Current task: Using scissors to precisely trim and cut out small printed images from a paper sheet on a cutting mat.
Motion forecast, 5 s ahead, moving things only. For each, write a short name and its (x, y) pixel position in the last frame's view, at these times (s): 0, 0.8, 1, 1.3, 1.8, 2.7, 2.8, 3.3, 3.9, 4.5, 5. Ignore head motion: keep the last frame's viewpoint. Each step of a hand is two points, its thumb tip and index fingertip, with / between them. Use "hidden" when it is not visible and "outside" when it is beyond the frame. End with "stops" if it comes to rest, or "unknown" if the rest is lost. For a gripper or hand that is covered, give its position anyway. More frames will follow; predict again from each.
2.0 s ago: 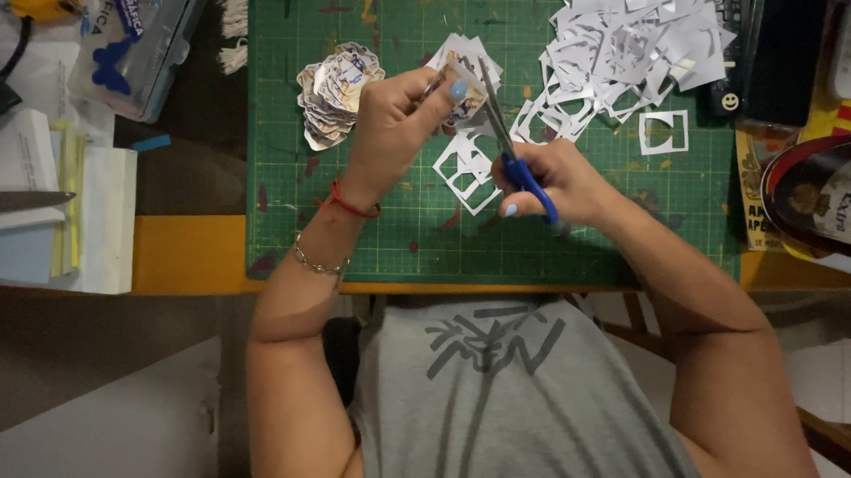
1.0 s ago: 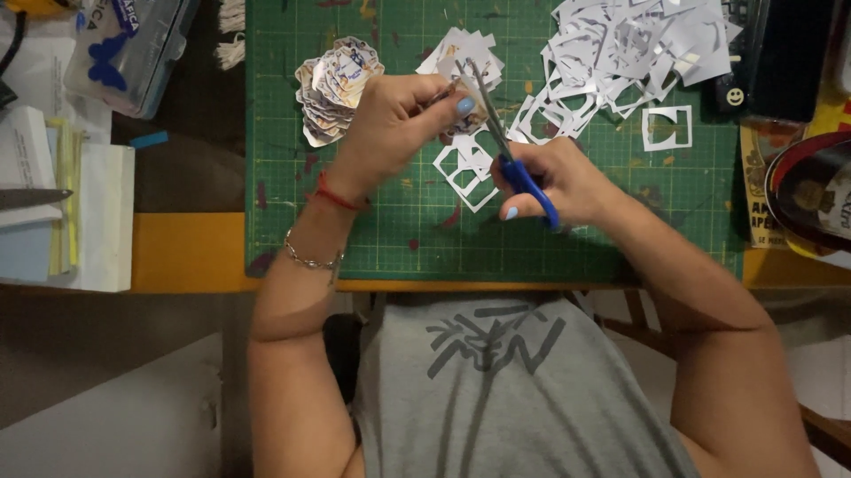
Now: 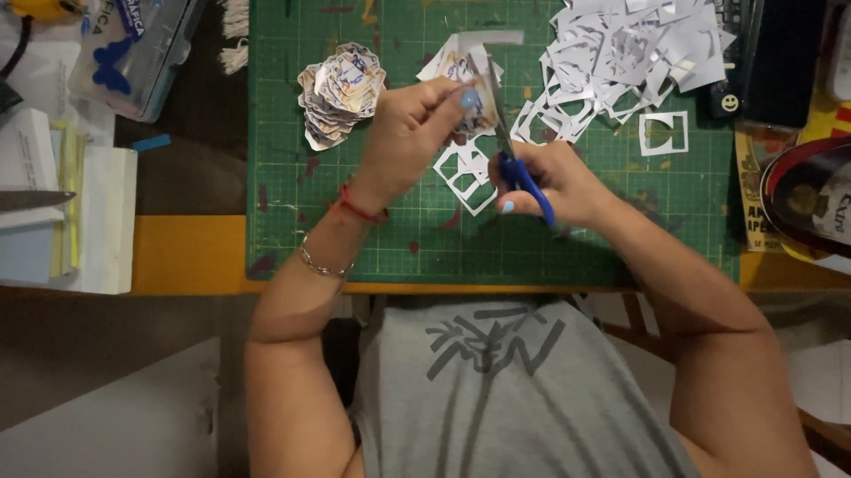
blue-handled scissors: (508, 147) (511, 147) (512, 150) (516, 149) (515, 148) (553, 121) (549, 121) (542, 126) (544, 122) (509, 144) (521, 135)
small printed picture: (477, 106) (485, 118) (487, 127) (493, 129) (492, 128) (399, 69) (395, 70) (371, 73) (342, 77) stops
small printed picture: (451, 65) (451, 65) (451, 65) (451, 65) (451, 65) (451, 65) (451, 65) (451, 65) (471, 76) (459, 77) (483, 98)
left hand: (472, 103)/(482, 108) (480, 111)/(480, 134) (483, 120)/(475, 145) (488, 117)/(491, 139) (485, 116)/(490, 135) (381, 67)/(399, 59) (339, 62)/(349, 57) (433, 69)/(423, 42) (455, 65)/(457, 50) (445, 51)/(439, 50) (487, 97)/(490, 90)
right hand: (499, 206)/(500, 191) (502, 208)/(508, 190) (505, 207)/(501, 187) (498, 216)/(495, 190) (498, 211)/(503, 190) (532, 161)/(556, 164) (528, 159)/(553, 163) (523, 163)/(546, 160) (521, 163)/(546, 160) (502, 193)/(499, 181) (504, 179)/(505, 167)

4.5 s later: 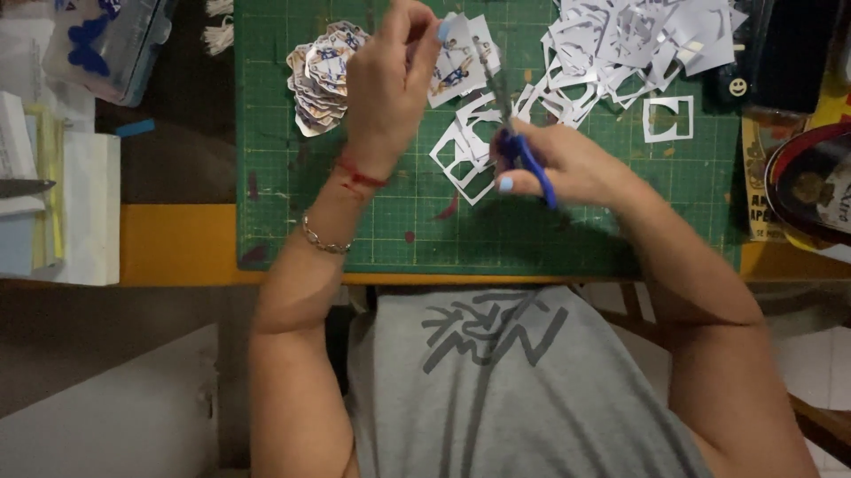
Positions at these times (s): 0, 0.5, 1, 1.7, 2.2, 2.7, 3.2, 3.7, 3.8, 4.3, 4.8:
small printed picture: (456, 57) (483, 82) (470, 61) (475, 66) (470, 64) (456, 64) (457, 67) (463, 75) (463, 75) (474, 86) (467, 88)
left hand: (442, 28)/(436, 28) (487, 80)/(491, 72) (476, 68)/(474, 58) (480, 74)/(452, 111) (480, 75)/(463, 112) (473, 72)/(467, 101) (475, 77)/(472, 97) (477, 82)/(461, 115) (476, 83)/(459, 116) (486, 92)/(481, 120) (480, 94)/(467, 125)

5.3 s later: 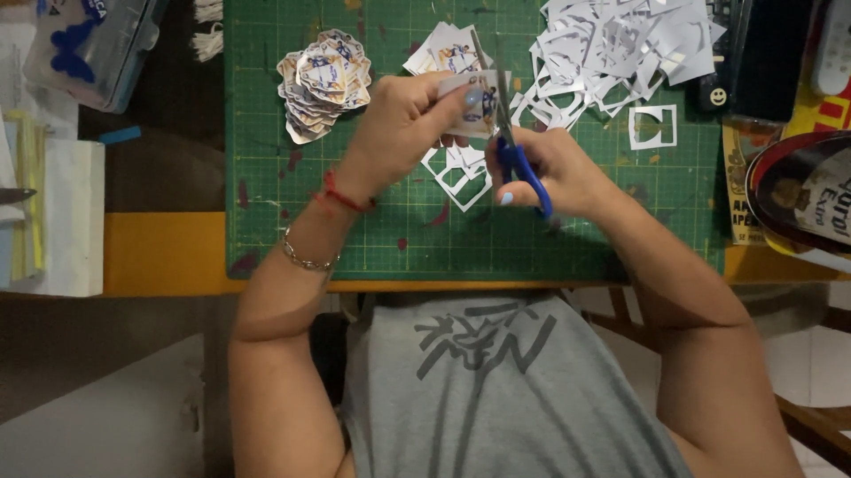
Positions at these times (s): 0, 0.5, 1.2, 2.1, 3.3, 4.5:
small printed picture: (471, 104) (473, 107) (459, 100) (477, 107) (457, 99) (480, 86)
left hand: (474, 96)/(468, 124) (478, 102)/(470, 129) (464, 88)/(446, 118) (478, 94)/(462, 125) (464, 87)/(456, 103) (475, 93)/(471, 133)
right hand: (498, 198)/(495, 177) (500, 196)/(494, 178) (504, 203)/(510, 187) (507, 202)/(488, 182) (504, 204)/(511, 191) (504, 196)/(494, 178)

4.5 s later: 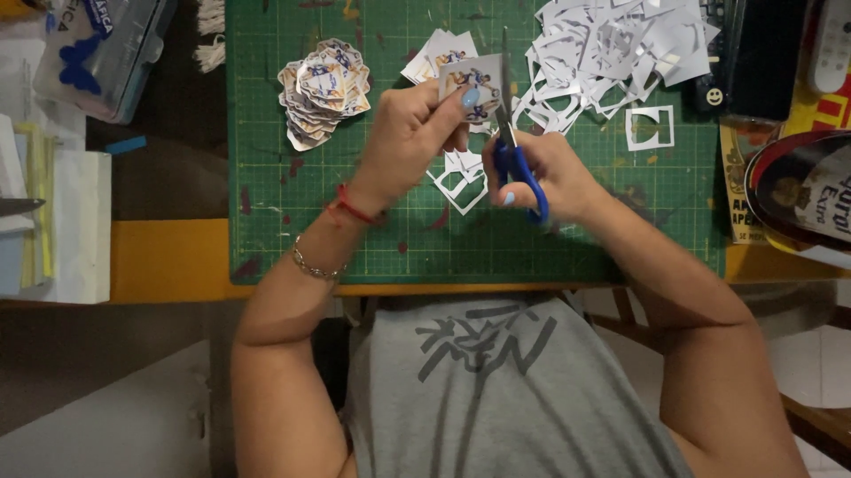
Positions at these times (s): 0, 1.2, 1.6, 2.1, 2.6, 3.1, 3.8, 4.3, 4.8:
small printed picture: (473, 90) (462, 86) (483, 102) (477, 101) (463, 95) (477, 104) (459, 98) (475, 112) (474, 110)
left hand: (469, 97)/(466, 137) (460, 93)/(457, 121) (482, 107)/(470, 142) (472, 105)/(461, 139) (460, 99)/(459, 119) (475, 104)/(458, 143) (458, 93)/(456, 112) (473, 103)/(473, 126) (473, 100)/(474, 121)
right hand: (500, 198)/(490, 180) (503, 204)/(501, 189) (507, 198)/(485, 177) (505, 202)/(503, 188) (506, 204)/(509, 192) (502, 204)/(491, 185) (501, 205)/(503, 189) (504, 206)/(487, 187) (494, 200)/(490, 183)

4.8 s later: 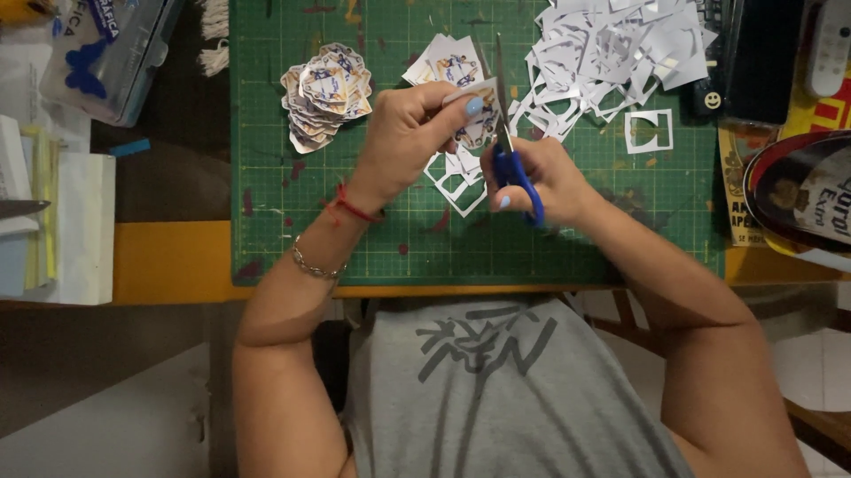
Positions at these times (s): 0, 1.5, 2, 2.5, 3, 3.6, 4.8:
small printed picture: (475, 113) (451, 74) (463, 97) (467, 103) (466, 107) (471, 122) (464, 107)
left hand: (473, 103)/(475, 124) (452, 85)/(460, 108) (468, 99)/(457, 139) (473, 106)/(458, 146) (473, 114)/(454, 151) (480, 126)/(452, 165) (464, 111)/(453, 136)
right hand: (495, 201)/(490, 185) (488, 197)/(495, 186) (492, 204)/(486, 186) (491, 203)/(488, 185) (494, 204)/(497, 188) (499, 209)/(491, 187) (498, 185)/(512, 180)

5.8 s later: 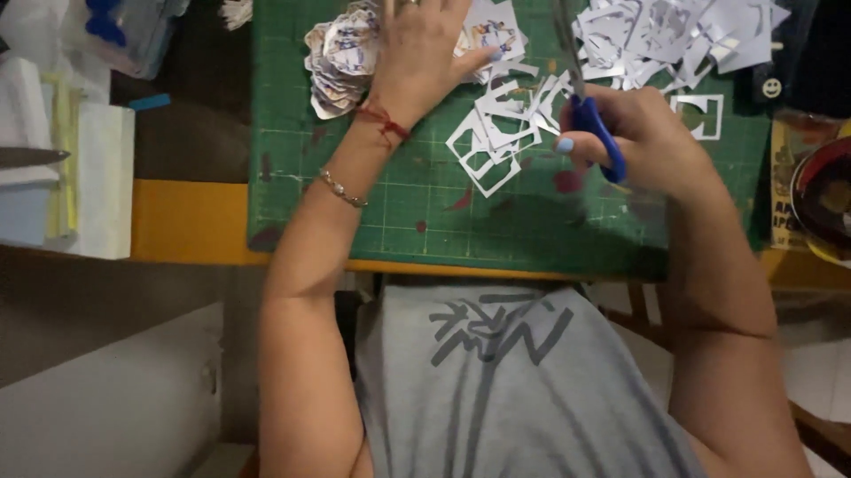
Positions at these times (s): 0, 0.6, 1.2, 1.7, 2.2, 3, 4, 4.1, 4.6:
blue-handled scissors: (580, 96) (579, 95) (543, 120) (560, 115) stops
small printed picture: (489, 35) (502, 33) (533, 28) (528, 39) (530, 42) (519, 42) (518, 59) (523, 66) (519, 67)
right hand: (558, 145)/(565, 144) (555, 148)/(561, 146) (527, 175)/(519, 159) (539, 173)/(529, 149) (541, 175)/(525, 151) (531, 178)/(537, 165) (534, 179)/(537, 162) (539, 179)/(531, 159) (537, 181)/(546, 167)

